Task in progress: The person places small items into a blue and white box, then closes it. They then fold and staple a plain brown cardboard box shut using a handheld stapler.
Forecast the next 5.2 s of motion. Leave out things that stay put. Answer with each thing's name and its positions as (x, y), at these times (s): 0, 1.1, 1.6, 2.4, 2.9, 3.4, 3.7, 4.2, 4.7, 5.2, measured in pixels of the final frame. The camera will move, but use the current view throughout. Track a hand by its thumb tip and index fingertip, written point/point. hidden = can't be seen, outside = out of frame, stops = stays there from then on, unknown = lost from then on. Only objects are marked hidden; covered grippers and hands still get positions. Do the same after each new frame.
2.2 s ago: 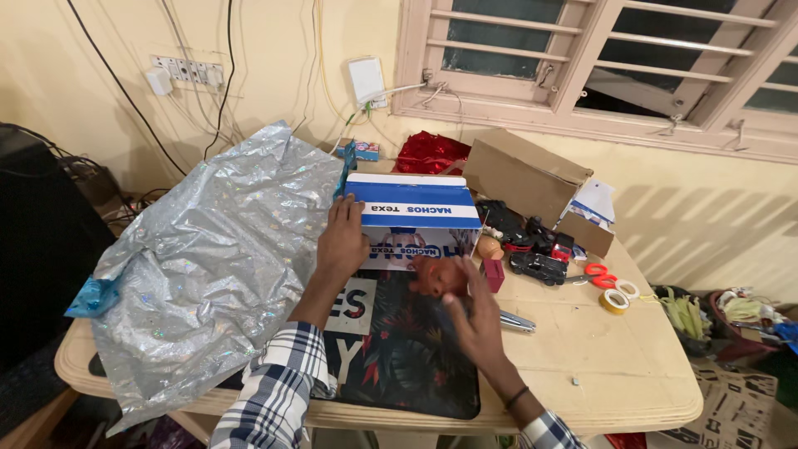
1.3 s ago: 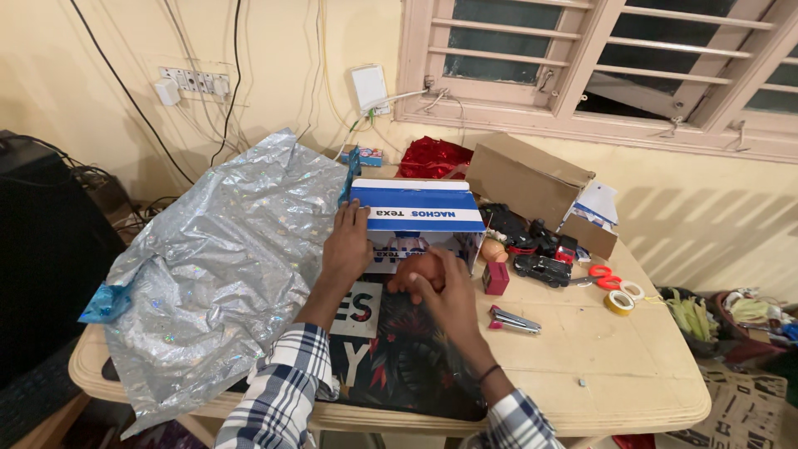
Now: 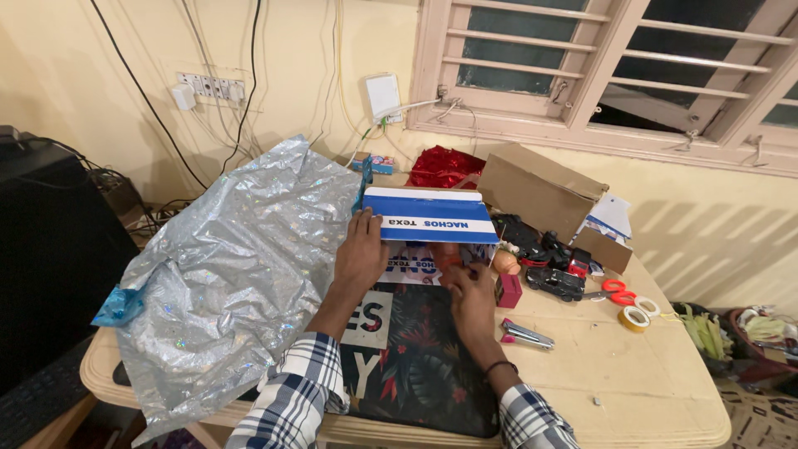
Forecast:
small red ring box: (509, 289) (509, 289) (509, 289) (478, 290) (443, 285) (437, 284) (420, 279) (425, 283) stops
left hand: (382, 244)/(377, 218) (388, 241)/(377, 218) (381, 245)/(375, 217) (383, 248)/(375, 219) (378, 250)/(378, 218) (416, 285)/(426, 280) (410, 278)/(414, 270) (402, 269)/(423, 274) (403, 269)/(429, 287) (433, 292)/(425, 269)
right hand: (454, 288)/(452, 269) (448, 286)/(449, 272) (503, 296)/(525, 282) (492, 305)/(488, 288) (453, 303)/(457, 281) (448, 304)/(454, 279) (440, 288)/(442, 273) (429, 304)/(432, 266) (433, 301)/(433, 273) (424, 303)/(436, 275)

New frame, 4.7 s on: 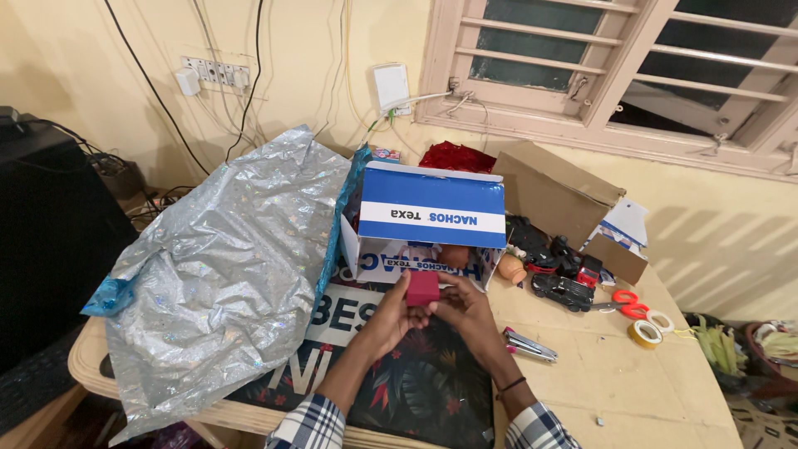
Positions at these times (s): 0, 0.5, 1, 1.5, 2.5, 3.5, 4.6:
small red ring box: (423, 288) (423, 292) (422, 292) (419, 284) (427, 287) (425, 296) (429, 304)
left hand: (402, 273)/(430, 293) (433, 300)/(425, 275) (405, 277)/(415, 281) (407, 277)/(416, 272) (422, 288)/(425, 281) stops
right hand: (433, 308)/(434, 279) (423, 311)/(436, 281) (416, 313)/(431, 282) (413, 315)/(434, 291) (425, 309)/(429, 308) (466, 280)/(475, 275) (440, 290)/(440, 283)

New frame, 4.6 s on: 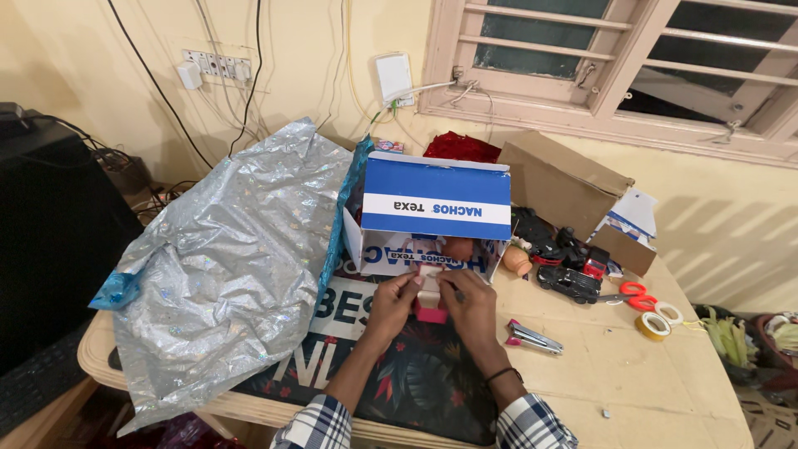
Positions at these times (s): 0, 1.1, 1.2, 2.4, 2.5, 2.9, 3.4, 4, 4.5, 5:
small red ring box: (431, 297) (429, 296) (427, 294) (424, 275) (427, 276) (436, 281) (427, 283) (449, 270) (448, 273) (451, 263)
left hand: (420, 280)/(426, 276) (416, 279)/(427, 279) (413, 278)/(425, 277) (407, 278)/(406, 264) (408, 280)/(407, 264) (419, 285)/(425, 265) (428, 293)/(427, 267) (408, 246)/(407, 217) (411, 242)/(428, 211) (420, 231)/(422, 210)
right hand: (442, 282)/(442, 276) (440, 289)/(442, 269) (445, 284)/(448, 266) (428, 302)/(449, 275) (429, 301)/(449, 275) (431, 298)/(453, 274) (427, 310)/(445, 275) (444, 289)/(463, 271) (444, 291)/(463, 272) (445, 284)/(462, 267)

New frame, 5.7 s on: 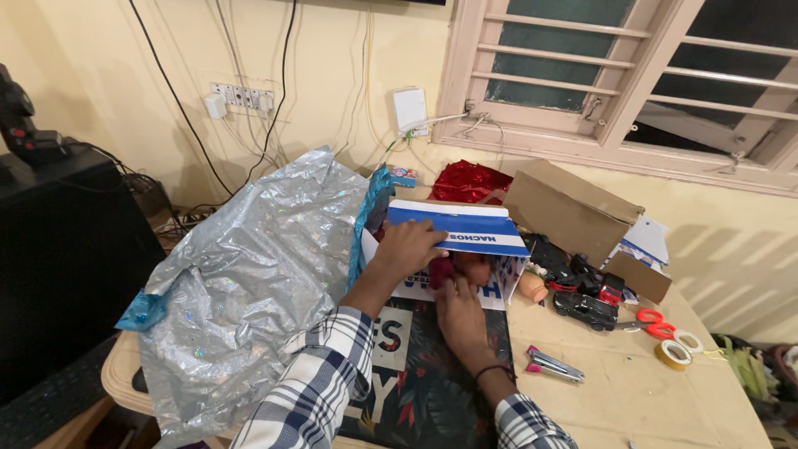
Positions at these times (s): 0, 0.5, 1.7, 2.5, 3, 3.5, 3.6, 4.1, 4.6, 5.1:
small red ring box: (440, 271) (445, 268) (448, 267) (451, 267) (455, 267) (461, 266) (461, 266) hidden hidden hidden
small clay vase with pink roses: (532, 287) (532, 287) (532, 287) (532, 287) (532, 287) (532, 287) (532, 287) (536, 286) (547, 291) (627, 286)
left hand: (446, 256)/(444, 237) (444, 259)/(445, 239) (443, 263)/(444, 241) (436, 261)/(442, 240) (433, 262)/(441, 233) (485, 303)/(490, 285) (497, 317)/(503, 304) (500, 319)/(503, 301) (498, 314)/(502, 299) (504, 320)/(504, 302)
right hand: (438, 293)/(446, 280) (436, 298)/(436, 283) (435, 289)/(437, 280) (427, 294)/(432, 274) (558, 353)/(557, 340) (602, 327)/(613, 312) (584, 320)/(589, 304) (533, 302)/(548, 287) (539, 297)/(551, 287) (617, 309)/(640, 310)

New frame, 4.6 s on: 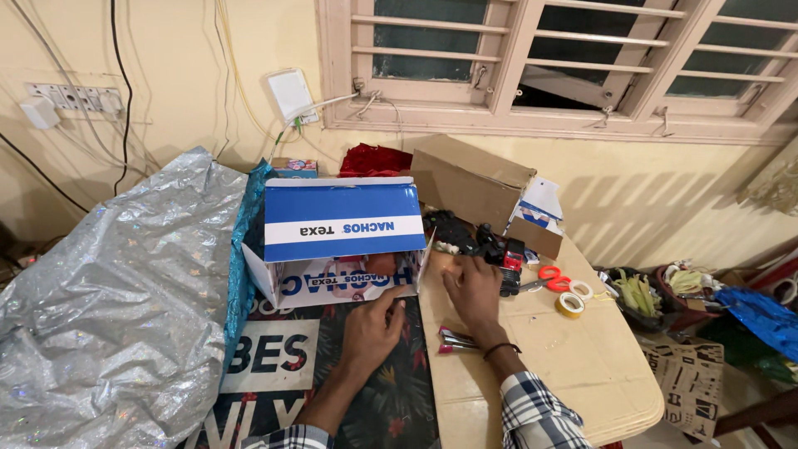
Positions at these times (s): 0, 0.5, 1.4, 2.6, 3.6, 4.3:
small clay vase with pink roses: (451, 266) (518, 250) (400, 293) (333, 282) (335, 273) (325, 258)
left hand: (402, 303)/(404, 286) (408, 308)/(407, 288) (379, 289)/(396, 288) (282, 264)/(278, 240) (304, 229)/(296, 218) (306, 217)/(293, 211)
right hand: (445, 273)/(455, 261) (512, 274)/(532, 270) (447, 301)/(452, 282) (338, 299)/(356, 292) (337, 300)/(346, 280) (325, 268)/(323, 257)

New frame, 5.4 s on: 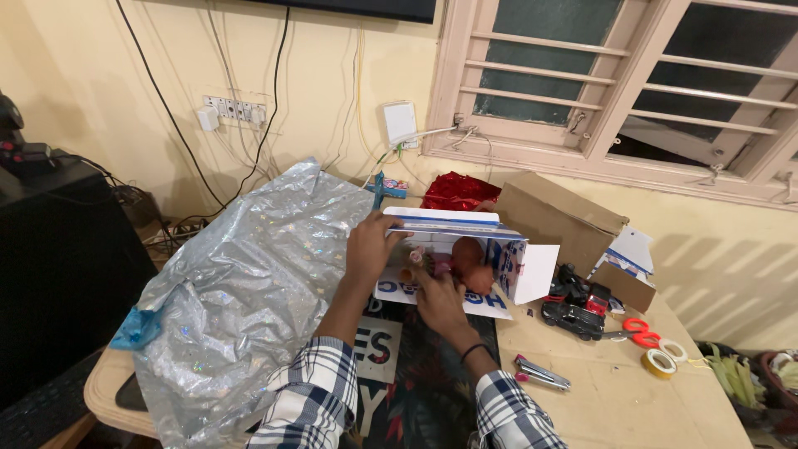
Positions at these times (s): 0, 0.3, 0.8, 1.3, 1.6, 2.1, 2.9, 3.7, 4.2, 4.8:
brown clay figurine: (471, 266) (471, 266) (471, 266) (471, 266) (477, 286) (475, 284) stops
small clay vase with pink roses: (416, 267) (416, 278) (415, 284) (415, 284) (417, 274) (416, 276) (417, 275) (418, 280) hidden hidden
left hand: (409, 232)/(400, 223) (401, 255)/(400, 240) (400, 278)/(398, 256) (387, 280)/(370, 245) (374, 291)/(349, 257) (381, 290)/(355, 260) (380, 295)/(367, 284) (387, 295)/(371, 262) (393, 287)/(377, 263) (395, 290)/(379, 260)
right hand: (423, 292)/(412, 264) (427, 315)/(423, 285) (539, 306)/(569, 290) (525, 301)/(560, 289) (538, 292)/(555, 301) (545, 290)/(556, 298) (538, 300)/(538, 296) (518, 317)/(523, 309) (493, 319)/(514, 295) (494, 304)/(521, 286)

